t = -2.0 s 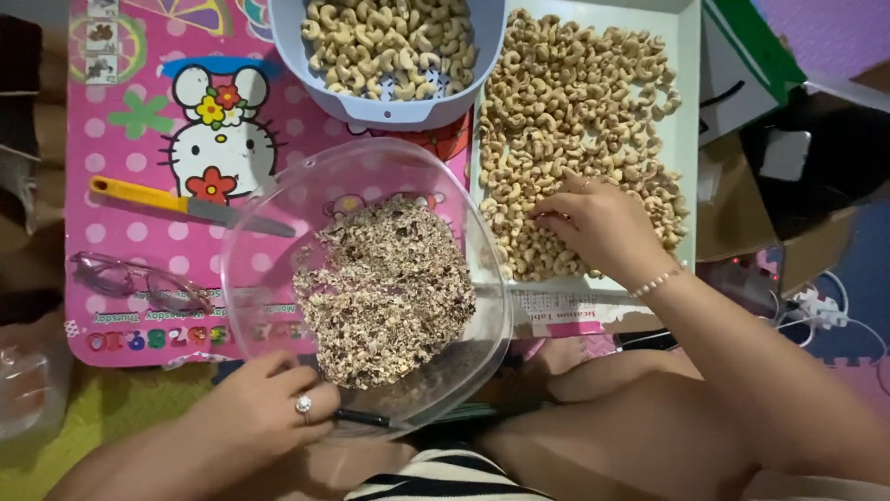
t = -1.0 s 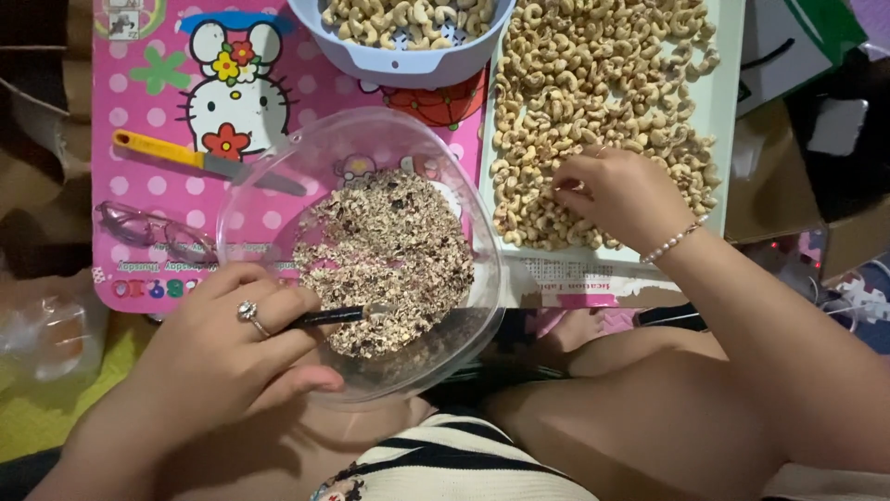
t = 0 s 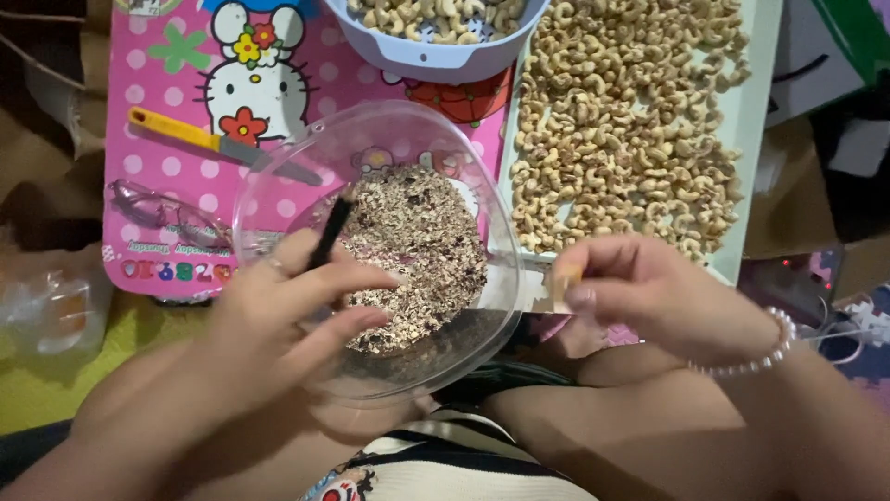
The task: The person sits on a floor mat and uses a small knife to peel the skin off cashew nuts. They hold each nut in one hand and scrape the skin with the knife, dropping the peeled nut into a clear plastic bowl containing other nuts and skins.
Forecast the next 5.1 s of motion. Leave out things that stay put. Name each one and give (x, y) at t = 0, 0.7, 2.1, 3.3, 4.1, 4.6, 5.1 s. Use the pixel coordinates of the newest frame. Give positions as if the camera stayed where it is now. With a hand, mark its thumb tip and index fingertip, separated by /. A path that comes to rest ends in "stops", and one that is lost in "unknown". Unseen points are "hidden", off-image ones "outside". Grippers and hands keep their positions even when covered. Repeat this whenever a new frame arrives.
small black-handled knife: (332, 231) (425, 230) hidden (280, 212) (399, 353) (422, 340) (407, 321)
cashew nut: (570, 280) (502, 332) hidden outside (545, 365) (495, 330) (480, 338)
left hand: (376, 320)/(393, 279) (483, 343)/(487, 315) (227, 274)/(260, 278) (321, 295)/(342, 292) (376, 381)/(377, 337) (406, 345)/(416, 306) (383, 328)/(399, 309)
right hand: (562, 304)/(555, 307) (508, 351)/(494, 343) unknown

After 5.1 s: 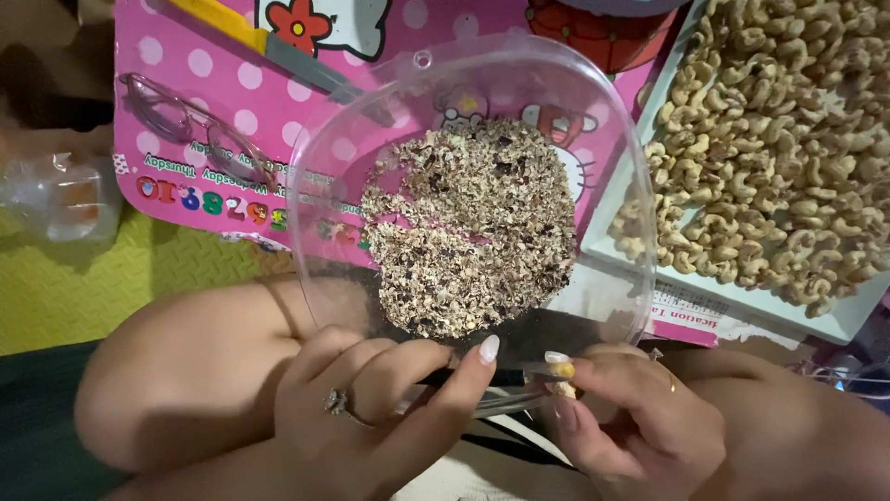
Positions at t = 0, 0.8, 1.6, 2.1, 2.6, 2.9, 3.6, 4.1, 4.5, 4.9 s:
small black-handled knife: (498, 376) (486, 367) (492, 374) (478, 354) (483, 363) (493, 373) (497, 395) (487, 389) (487, 384) (493, 397)
left hand: (465, 382)/(485, 352) (451, 383)/(468, 344) (468, 378)/(476, 355) (441, 402)/(465, 336) (454, 403)/(462, 340) (461, 395)/(474, 347) (473, 393)/(482, 363) (458, 396)/(470, 363) (365, 365)/(370, 341) (469, 405)/(482, 358)
right hand: (558, 406)/(567, 367) (551, 399)/(560, 365) (543, 391)/(559, 358) (538, 387)/(559, 361) (546, 401)/(565, 368) (548, 411)/(564, 374) (569, 422)/(570, 377) (574, 406)/(569, 370) (566, 390)/(587, 368) (568, 394)/(576, 356)

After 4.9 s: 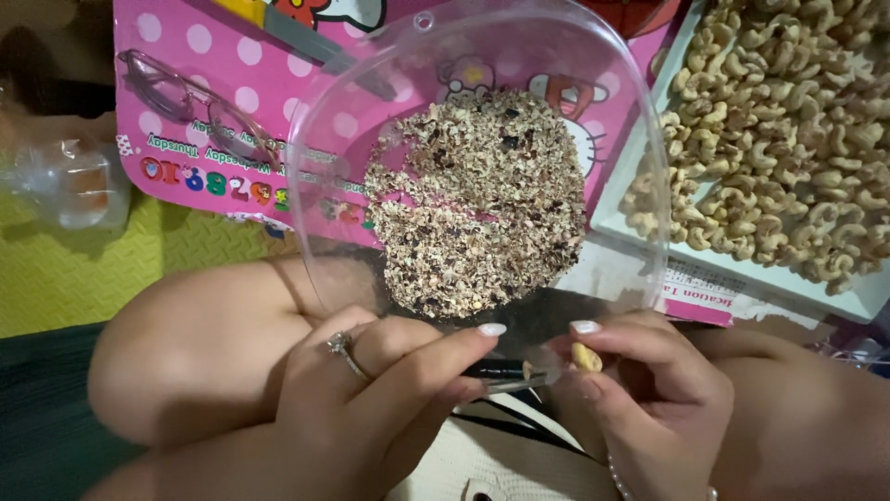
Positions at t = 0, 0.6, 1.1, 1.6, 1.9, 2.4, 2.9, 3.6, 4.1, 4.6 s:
small black-handled knife: (498, 369) (525, 394) (514, 382) (500, 373) (498, 368) (493, 361) (490, 360) (494, 365) (499, 363) (499, 350)
cashew nut: (585, 358) (589, 393) (577, 384) (573, 380) (571, 375) (568, 367) (561, 365) (558, 368) (562, 364) (563, 345)
left hand: (473, 377)/(486, 330) (492, 449)/(512, 355) (485, 414)/(500, 348) (475, 392)/(486, 336) (477, 397)/(487, 335) (479, 389)/(483, 331) (465, 373)/(478, 336) (449, 392)/(474, 340) (457, 395)/(479, 342) (472, 367)/(486, 329)
right hand: (576, 370)/(584, 332) (576, 419)/(585, 366) (551, 410)/(582, 352) (549, 402)/(578, 345) (550, 400)/(577, 341) (548, 380)/(570, 338) (540, 378)/(561, 335) (535, 396)/(565, 337) (531, 391)/(569, 333) (534, 368)/(571, 323)

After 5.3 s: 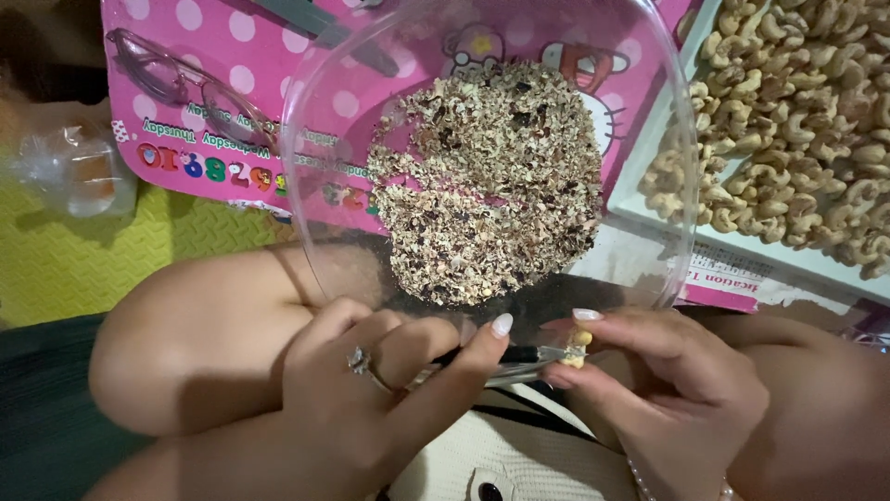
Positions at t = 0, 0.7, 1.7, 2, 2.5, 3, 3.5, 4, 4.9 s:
small black-handled knife: (510, 355) (504, 349) (506, 349) (504, 345) (502, 350) (499, 343) (504, 343) (482, 309) (306, 257)
cashew nut: (577, 348) (583, 343) (572, 346) (571, 344) (569, 347) (577, 336) (565, 339) (560, 337) (642, 297)
left hand: (479, 378)/(494, 329) (470, 364)/(485, 323) (513, 358)/(503, 316) (509, 362)/(501, 314) (511, 357)/(498, 318) (498, 349)/(490, 314) (510, 359)/(493, 315) (493, 337)/(473, 289) (287, 280)/(278, 276)
right hand: (547, 368)/(583, 315) (552, 372)/(589, 320) (542, 364)/(575, 314) (545, 363)/(573, 313) (542, 366)/(571, 317) (554, 362)/(585, 310) (544, 363)/(580, 344) (569, 362)/(546, 320) (638, 318)/(675, 311)

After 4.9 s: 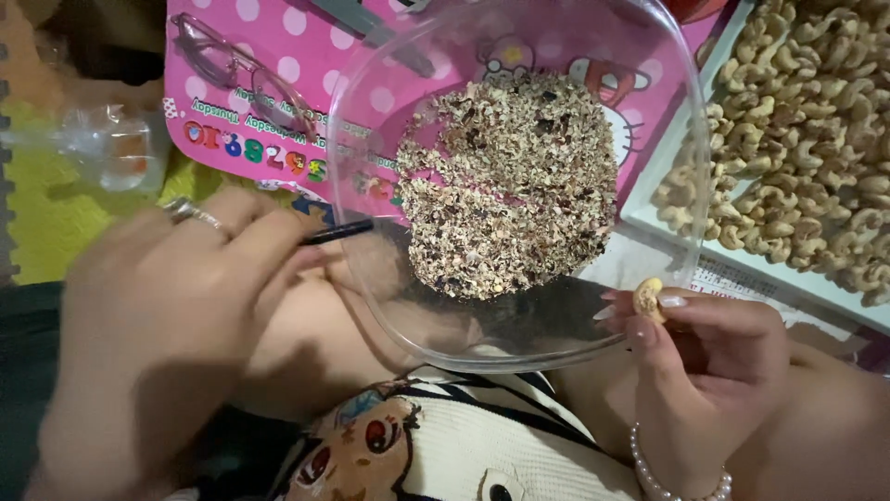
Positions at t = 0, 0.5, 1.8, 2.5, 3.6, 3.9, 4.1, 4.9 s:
small black-handled knife: (338, 231) (440, 244) (525, 336) (523, 333) (505, 293) (517, 328) (515, 324) (510, 315)
cashew nut: (648, 299) (647, 299) (605, 330) (589, 328) (567, 329) (575, 319) stops
left hand: (320, 250)/(311, 246) (415, 296)/(391, 248) (487, 334)/(511, 303) (493, 336)/(510, 307) (475, 325)/(500, 278) (504, 339)/(507, 302) (503, 337)/(509, 301) (499, 324)/(505, 294)
right hand: (643, 319)/(678, 314) (640, 314)/(680, 315) (582, 347)/(624, 342) (570, 351)/(611, 340) (553, 346)/(589, 336) (561, 338)/(593, 332) (559, 338)/(589, 334) (556, 340)/(583, 336)

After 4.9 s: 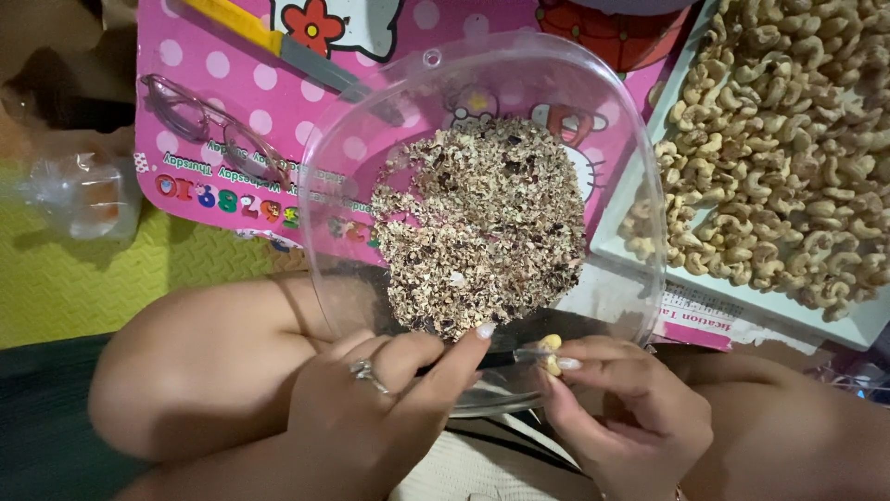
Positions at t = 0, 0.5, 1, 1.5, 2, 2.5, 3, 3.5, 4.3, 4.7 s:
small black-handled knife: (489, 359) (499, 374) (504, 365) (496, 350) (493, 367) (484, 339) (488, 361) (490, 366) (486, 361) (484, 359)
left hand: (479, 368)/(483, 338) (487, 378)/(490, 355) (492, 376)/(495, 343) (468, 357)/(495, 327) (491, 381)/(489, 344) (482, 354)/(478, 321) (488, 371)/(485, 339) (490, 376)/(488, 340) (487, 376)/(482, 339) (483, 372)/(478, 337)
right hand: (536, 378)/(561, 374) (549, 381)/(582, 376) (550, 379)/(579, 377) (536, 388)/(561, 376) (534, 385)/(561, 375) (532, 389)/(555, 377) (532, 387)/(555, 383) (535, 390)/(559, 383) (524, 377)/(547, 370) (529, 387)/(552, 372)

